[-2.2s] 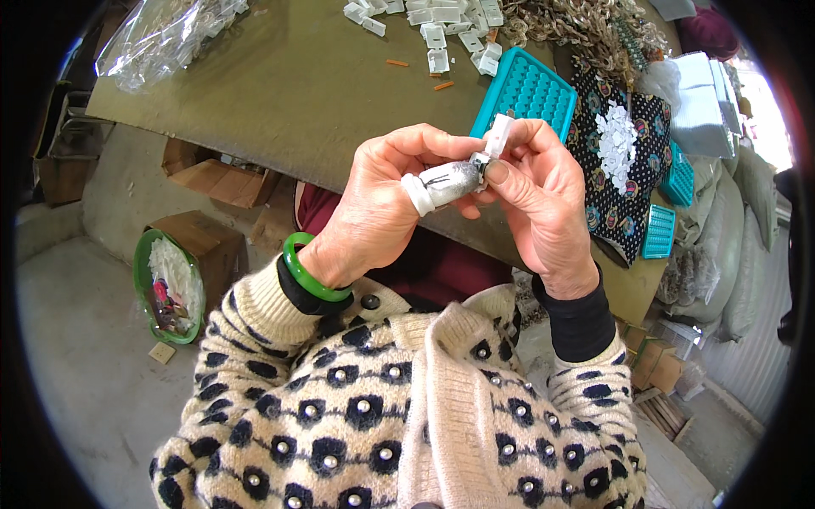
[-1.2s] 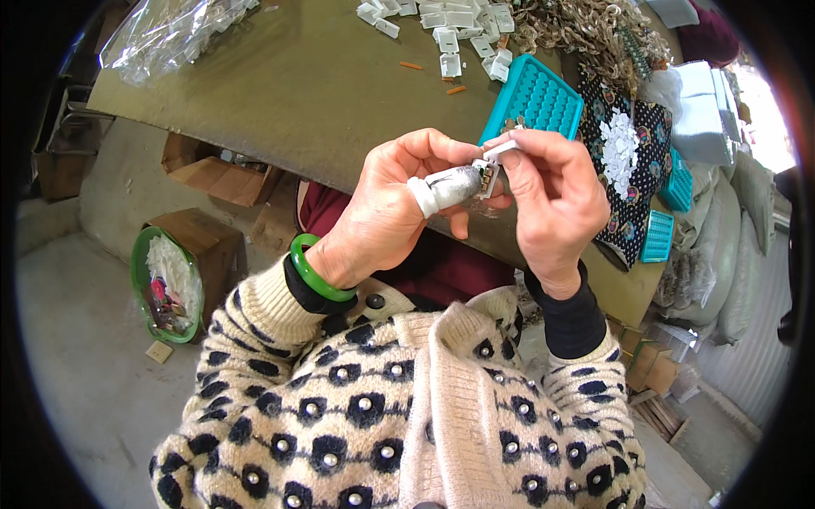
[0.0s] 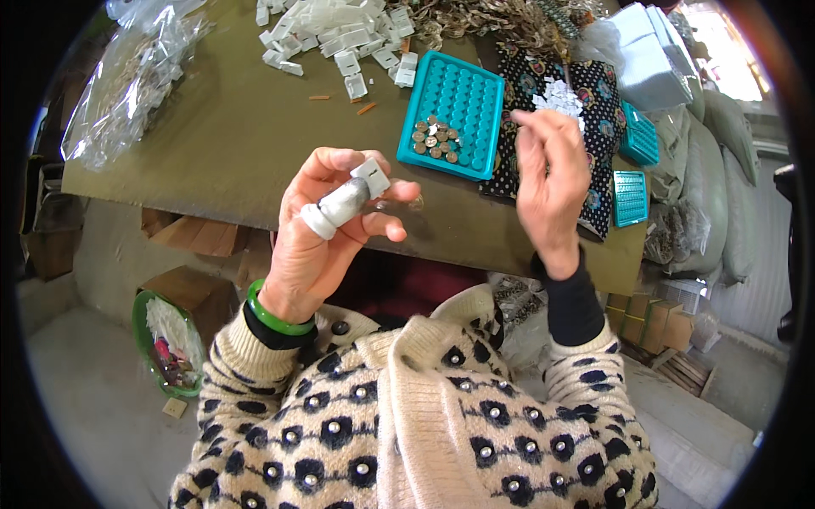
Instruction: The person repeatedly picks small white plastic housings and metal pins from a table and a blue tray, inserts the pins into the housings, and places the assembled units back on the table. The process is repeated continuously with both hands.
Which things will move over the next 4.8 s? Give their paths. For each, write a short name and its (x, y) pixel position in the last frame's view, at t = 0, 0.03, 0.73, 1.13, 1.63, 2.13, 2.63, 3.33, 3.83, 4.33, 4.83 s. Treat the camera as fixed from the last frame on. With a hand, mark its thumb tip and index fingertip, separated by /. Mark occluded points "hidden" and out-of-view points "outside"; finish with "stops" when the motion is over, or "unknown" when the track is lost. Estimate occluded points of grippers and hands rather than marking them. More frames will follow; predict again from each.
white hinged plastic housing with wire: (371, 177) (372, 179) (379, 181) (392, 188) (396, 197) (392, 195) (385, 197) (371, 184) (366, 184) (368, 188) (355, 176)
small white plastic tab: hidden hidden hidden hidden (424, 186) (404, 189) (390, 188) hidden hidden hidden hidden
left hand: (351, 187)/(364, 162) (349, 187)/(363, 161) (357, 187)/(376, 163) (366, 184)/(385, 165) (367, 193)/(392, 169) (365, 187)/(387, 169) (369, 191)/(379, 180) (358, 175)/(372, 160) (353, 178)/(367, 160) (363, 183)/(371, 169) (358, 179)/(369, 168)
right hand: (515, 141)/(513, 122) (538, 124)/(535, 111) (525, 112)/(526, 101) (524, 114)/(527, 112) (433, 184)/(437, 178) (410, 186)/(413, 181) (405, 190)/(400, 187) (526, 57)/(533, 62) (523, 58)/(529, 60) (444, 31)/(438, 27) outside

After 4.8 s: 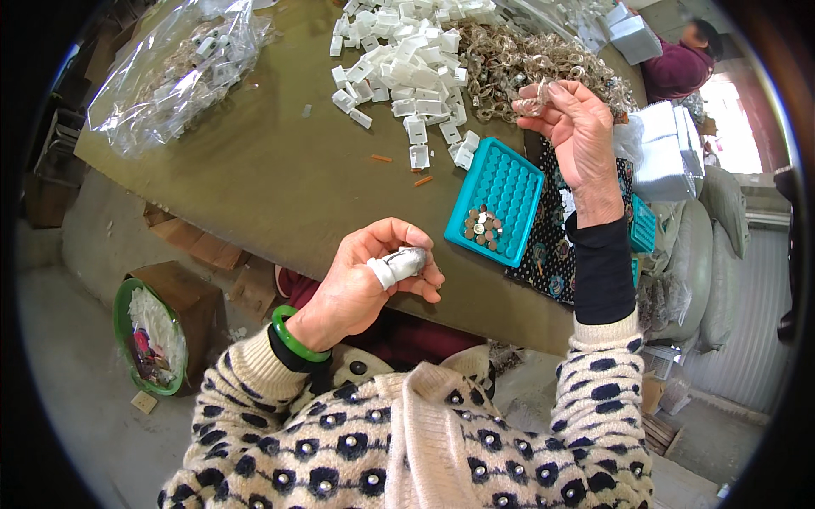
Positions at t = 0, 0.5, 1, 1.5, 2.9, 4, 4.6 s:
white hinged plastic housing with wire: (415, 248) (409, 235) (401, 222) (408, 245) hidden hidden (401, 254)
white hinged plastic housing: (418, 145) (418, 145) (418, 145) (418, 145) (418, 145) (441, 217) (440, 236)
coiled wire with metal contact: (532, 101) (516, 194) (460, 273) (459, 285) (467, 259) (482, 241) (453, 251)
left hand: (418, 251)/(426, 241) (416, 183)/(436, 164) (440, 226)/(450, 202) (449, 252)/(452, 230) (433, 215)/(426, 216) (425, 244)/(436, 209) (422, 268)/(428, 233)
right hand: (555, 85)/(545, 86) (551, 170)/(524, 179) (461, 235)/(469, 217) (468, 243)/(468, 236) (477, 263)/(479, 255) (489, 251)/(491, 241) (460, 260)/(460, 255)

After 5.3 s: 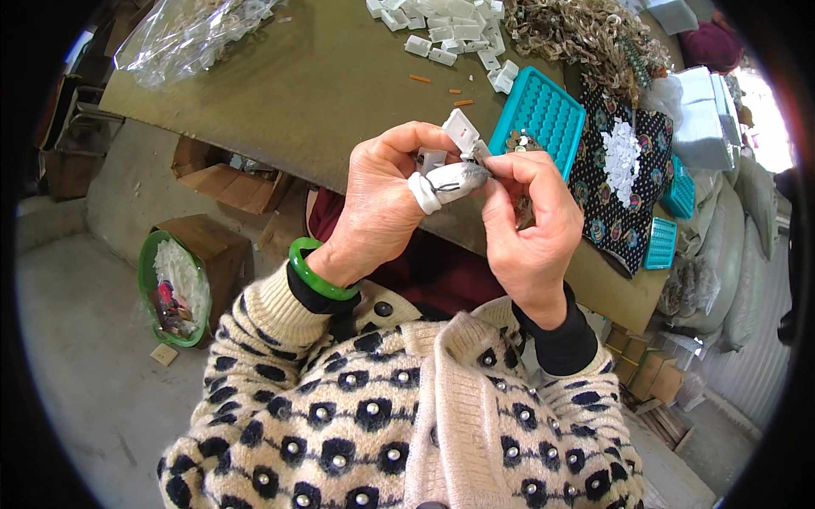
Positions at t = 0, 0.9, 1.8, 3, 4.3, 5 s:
white hinged plastic housing with wire: (430, 159) hidden (413, 154) hidden (428, 184) hidden
white hinged plastic housing: (466, 137) (466, 139) (446, 132) (437, 139) (476, 171) (460, 167)
coiled wire with metal contact: (520, 207) (486, 172) (473, 164) (469, 166) (477, 227) (454, 232)
left hand: (469, 175)/(462, 146) (453, 149)/(468, 142) (453, 154)/(437, 113) (439, 151)/(442, 128) (461, 192)/(465, 169) (457, 186)/(457, 175)
right hand: (492, 181)/(496, 165) (491, 173)/(502, 163) (475, 173)/(482, 176) (471, 163)/(478, 171) (491, 190)/(493, 184) (535, 130)/(537, 131)

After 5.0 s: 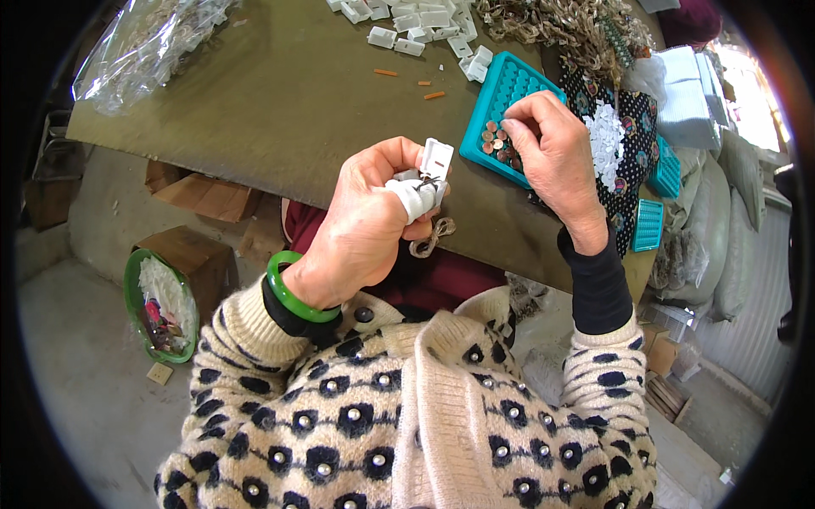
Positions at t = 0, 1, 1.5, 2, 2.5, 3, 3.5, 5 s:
white hinged plastic housing with wire: hidden (414, 160) (416, 166) (414, 172) hidden hidden hidden (427, 178)
white hinged plastic housing: (434, 169) (470, 141) (473, 141) (474, 147) (478, 147) (491, 144) (491, 154) (485, 174)
coiled wire with metal contact: (433, 237) (440, 219) (438, 221) (441, 226) (457, 233) (470, 232) (463, 244) (465, 263)
small button battery: hidden (509, 136) (469, 159) (465, 166) (477, 166) (490, 164) hidden hidden
small button battery: hidden hidden hidden hidden (522, 141) (504, 155) (485, 172) hidden
left hand: (433, 186)/(433, 175) (464, 168)/(465, 131) (466, 176)/(466, 140) (466, 178)/(463, 149) (456, 164)/(466, 142) (465, 160)/(475, 136) (464, 174)/(479, 152) (455, 172)/(459, 153)
right hand: (513, 118)/(516, 119) (518, 133)/(521, 129) (488, 171)/(489, 154) (485, 180)/(485, 171) (530, 146)/(528, 132) (508, 159)/(519, 149) (493, 179)/(503, 172) (478, 190)/(486, 164)

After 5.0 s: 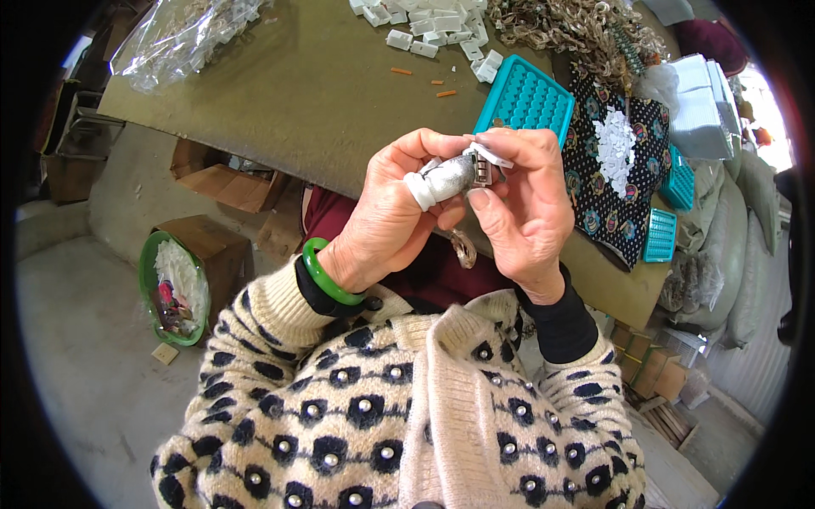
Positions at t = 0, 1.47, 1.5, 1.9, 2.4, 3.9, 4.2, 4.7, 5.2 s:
white hinged plastic housing: (485, 163) (454, 162) (454, 162) (462, 163) (470, 176) hidden hidden (437, 181) hidden
coiled wire with metal contact: (463, 248) hidden hidden hidden (462, 221) hidden hidden hidden hidden
coiled wire with metal contact: hidden hidden hidden hidden hidden hidden hidden (550, 5) (540, 21)
left hand: (456, 159)/(462, 144) (442, 159)/(452, 145) (442, 158)/(453, 145) (438, 155)/(459, 137) (448, 163)/(467, 146) (458, 143)/(461, 136) (456, 151)/(458, 144) (456, 145)/(468, 135) (441, 129)/(454, 119)
right hand: (479, 179)/(485, 152) (592, 86)/(599, 92) (591, 87)/(599, 93) (604, 80)/(605, 86) (526, 170)/(528, 165) (525, 73)/(527, 74) outside outside (547, 4)/(540, 18)

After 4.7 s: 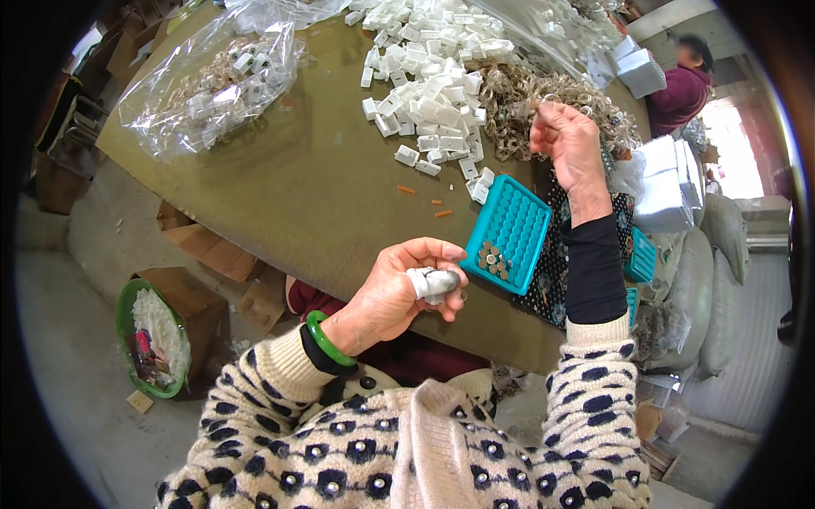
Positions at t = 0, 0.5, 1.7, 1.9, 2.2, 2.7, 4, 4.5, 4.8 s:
white hinged plastic housing: (434, 296) hidden (377, 233) (375, 238) (398, 268) (416, 277) hidden (389, 253) (409, 255)
white hinged plastic housing: (418, 162) (418, 162) (418, 162) (418, 162) (418, 162) (418, 162) (454, 222) (439, 235) (451, 241)
coiled wire with metal contact: (540, 115) (533, 143) (437, 217) (432, 222) (437, 259) (461, 284) (459, 298) (468, 319) (474, 317)
left hand: (452, 267)/(461, 256) (445, 262)/(454, 247) (417, 227)/(425, 208) (417, 229)/(422, 215) (394, 223)/(413, 217) (397, 215)/(428, 234) (430, 243)/(439, 218) (417, 253)/(433, 217) (432, 264)/(437, 228)
right hand: (542, 103)/(536, 107) (542, 127)/(532, 139) (444, 228)/(445, 219) (442, 230)/(443, 223) (442, 231)/(444, 226) (450, 242)/(452, 244) (462, 235)/(462, 226) (480, 260)/(480, 252) (475, 258)/(473, 252)

